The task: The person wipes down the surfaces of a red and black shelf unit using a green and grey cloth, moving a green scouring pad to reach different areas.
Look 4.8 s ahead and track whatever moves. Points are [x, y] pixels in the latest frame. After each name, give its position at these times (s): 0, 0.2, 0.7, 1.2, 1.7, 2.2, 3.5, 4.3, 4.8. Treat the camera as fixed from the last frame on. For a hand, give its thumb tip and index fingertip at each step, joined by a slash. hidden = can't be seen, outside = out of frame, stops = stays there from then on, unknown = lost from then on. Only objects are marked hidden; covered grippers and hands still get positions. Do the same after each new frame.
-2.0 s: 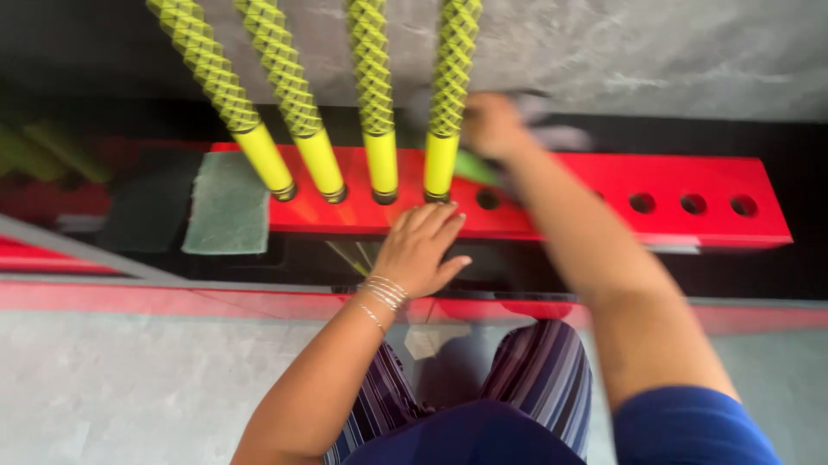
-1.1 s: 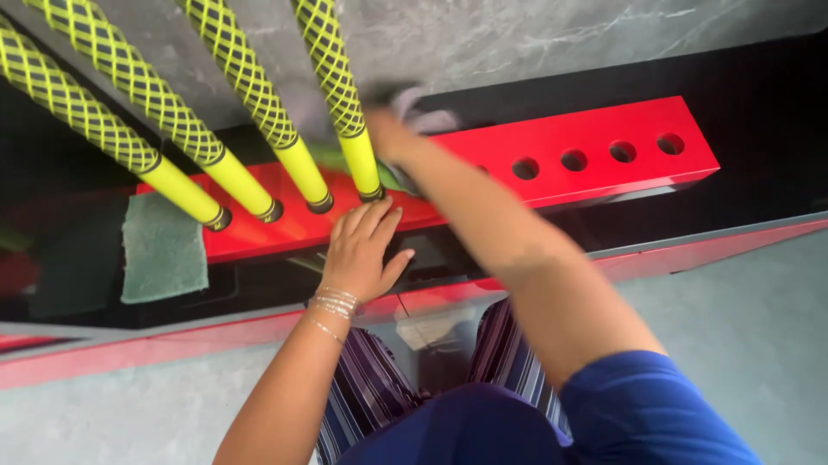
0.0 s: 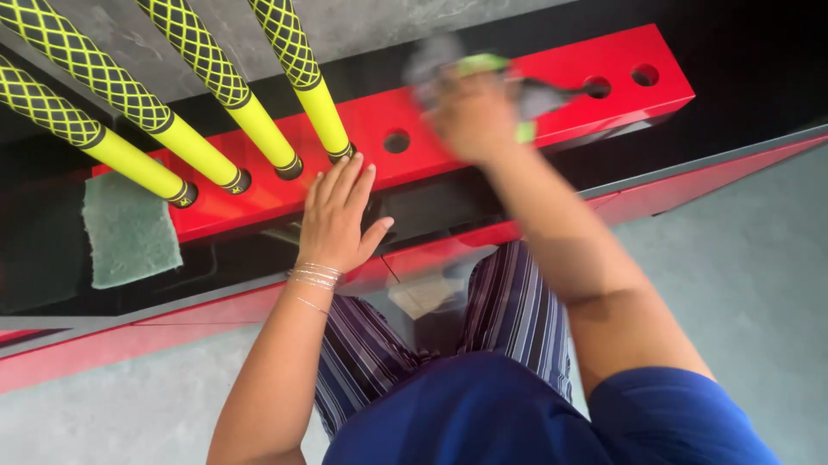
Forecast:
green and grey cloth: [476, 90] [606, 71] [424, 122] [531, 89] [541, 85] [408, 151] [596, 71] [609, 67] [401, 155]
right hand: [436, 123]/[440, 89] [557, 66]/[572, 68] [397, 151]/[399, 121] [516, 75]/[523, 88] [518, 73]/[528, 58] [372, 162]/[374, 138] [600, 47]/[610, 44] [612, 53]/[622, 51] [385, 153]/[390, 118]

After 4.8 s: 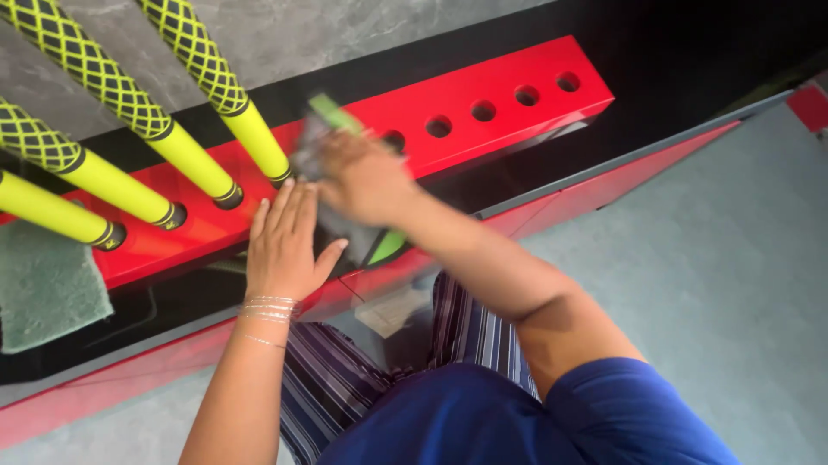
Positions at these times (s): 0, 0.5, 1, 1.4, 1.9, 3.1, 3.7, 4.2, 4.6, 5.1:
green and grey cloth: [347, 178] [557, 117] [393, 147] [534, 117] [392, 157] [538, 116] [303, 257] [394, 223] [296, 273] [319, 260]
left hand: [343, 240]/[312, 183] [348, 245]/[320, 188] [343, 240]/[316, 184] [343, 243]/[311, 186] [336, 244]/[300, 185] [326, 240]/[296, 186] [273, 274]/[255, 242] [202, 275]/[191, 244] [205, 302]/[196, 271] [193, 324]/[186, 283]
right hand: [330, 178]/[331, 142] [567, 62]/[573, 76] [388, 131]/[399, 104] [543, 68]/[548, 81] [387, 134]/[397, 101] [550, 74]/[561, 78] [279, 284]/[280, 266] [391, 215]/[395, 202] [282, 313]/[279, 266] [315, 299]/[296, 262]

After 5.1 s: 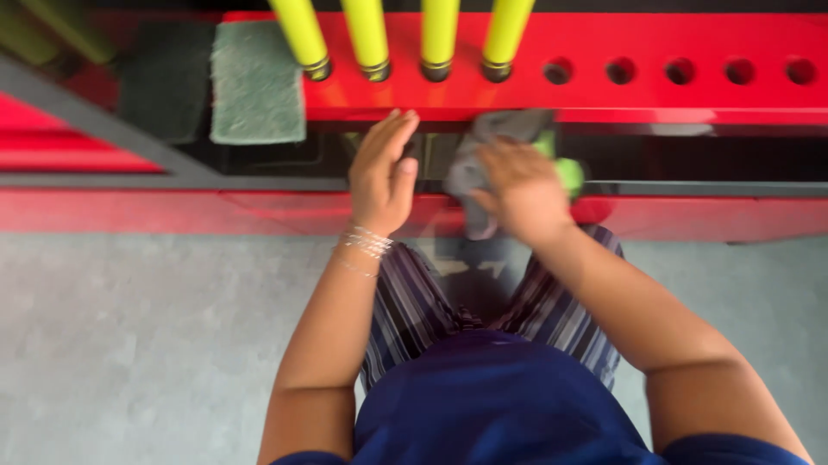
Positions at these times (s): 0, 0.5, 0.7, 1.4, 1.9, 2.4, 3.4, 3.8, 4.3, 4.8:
green and grey cloth: [507, 161] [476, 146] [559, 167] [425, 146] [401, 146] [378, 139] [448, 146] [285, 157] [410, 158] [359, 162]
left hand: [412, 155]/[414, 117] [478, 232]/[462, 177] [534, 269]/[528, 206] [448, 243]/[428, 183] [428, 234]/[386, 192] [442, 174]/[395, 159] [488, 188]/[433, 167] [323, 169]/[277, 175] [436, 192]/[387, 171] [400, 187]/[355, 174]
right hand: [481, 197]/[486, 152] [459, 185]/[450, 153] [533, 197]/[526, 151] [410, 185]/[397, 140] [392, 183]/[374, 143] [427, 167]/[415, 136] [470, 174]/[462, 136] [442, 171]/[434, 140] [441, 189]/[431, 167] [414, 197]/[403, 172]

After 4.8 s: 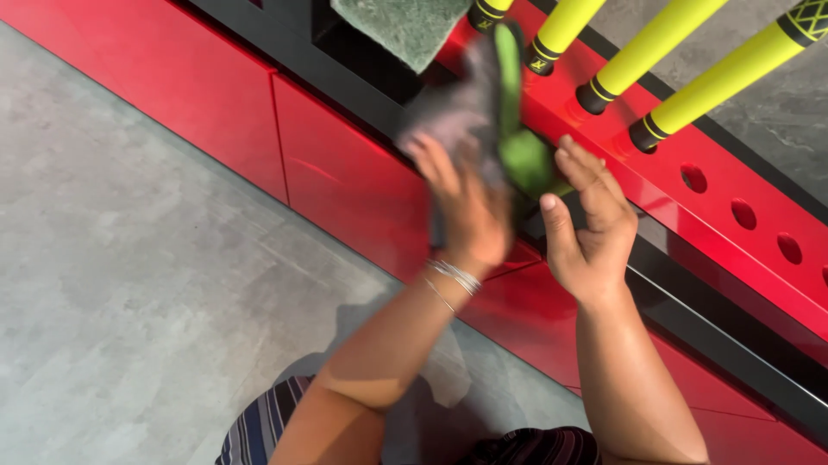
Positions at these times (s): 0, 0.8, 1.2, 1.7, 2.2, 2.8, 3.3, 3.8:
green and grey cloth: [476, 127] [523, 128] [474, 105] [770, 364] outside outside outside [730, 339]
green scouring pad: [401, 23] [400, 7] [580, 181] outside outside outside outside hidden
left hand: [498, 185]/[466, 137] [501, 198]/[450, 154] [489, 181]/[438, 138] outside outside outside outside [794, 391]/[778, 362]
right hand: [544, 193]/[556, 154] [401, 73]/[410, 18] [645, 240]/[651, 194] outside outside outside outside outside

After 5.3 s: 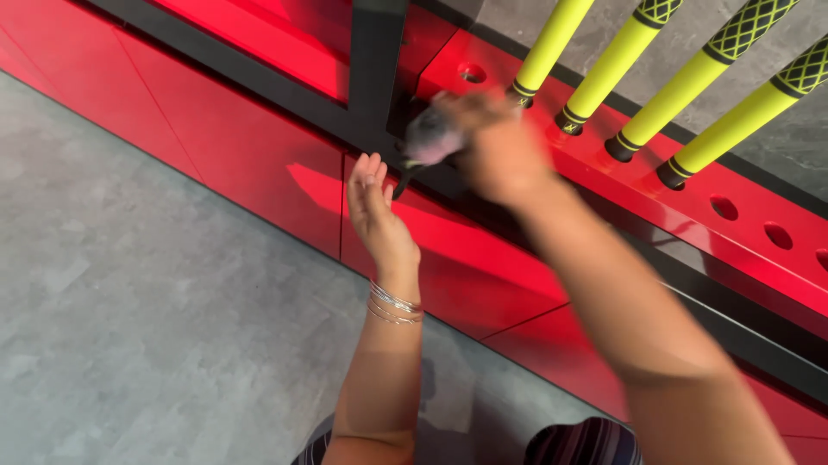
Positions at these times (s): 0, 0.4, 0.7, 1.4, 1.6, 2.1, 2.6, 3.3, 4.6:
green and grey cloth: [442, 133] [433, 153] [482, 133] [470, 148] [637, 234] [480, 157] [711, 300] [617, 298] [350, 164]
left hand: [368, 177]/[366, 153] [350, 177]/[356, 159] [366, 167]/[374, 149] [403, 175]/[399, 156] [443, 184]/[444, 165] [420, 186]/[418, 160] [436, 195]/[437, 170] [425, 206]/[424, 168] [278, 203]/[293, 163]
right hand: [465, 153]/[447, 93] [417, 195]/[410, 147] [472, 147]/[524, 77] [446, 182]/[463, 140] [602, 239]/[617, 213] [441, 198]/[465, 154] [656, 321]/[687, 288] [565, 314]/[557, 291] [348, 203]/[336, 171]

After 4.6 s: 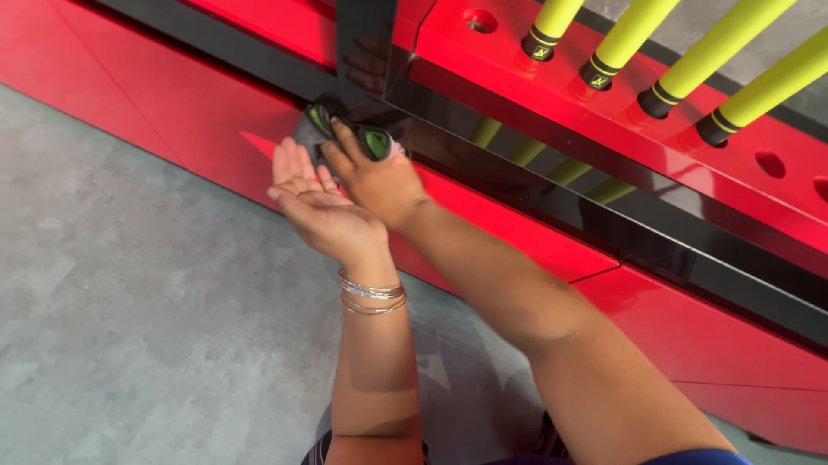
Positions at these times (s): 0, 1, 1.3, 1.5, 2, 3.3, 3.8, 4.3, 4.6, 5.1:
green and grey cloth: [347, 136] [419, 175] [554, 254] [684, 309] [572, 250] [656, 290] [503, 214] [643, 293] [479, 190] [659, 285]
left hand: [268, 191]/[281, 140] [323, 176]/[333, 132] [473, 191]/[430, 156] [547, 212]/[499, 168] [562, 214]/[526, 167] [458, 181]/[432, 139] [413, 180]/[398, 139] [407, 181]/[392, 138] [383, 180]/[371, 134] [422, 190]/[403, 143]
right hand: [348, 181]/[332, 145] [417, 216]/[413, 181] [550, 284]/[540, 256] [642, 321]/[664, 298] [554, 276]/[559, 248] [623, 293]/[623, 261] [540, 218]/[507, 204] [630, 280]/[628, 253] [512, 190]/[479, 170] [624, 300]/[642, 257]

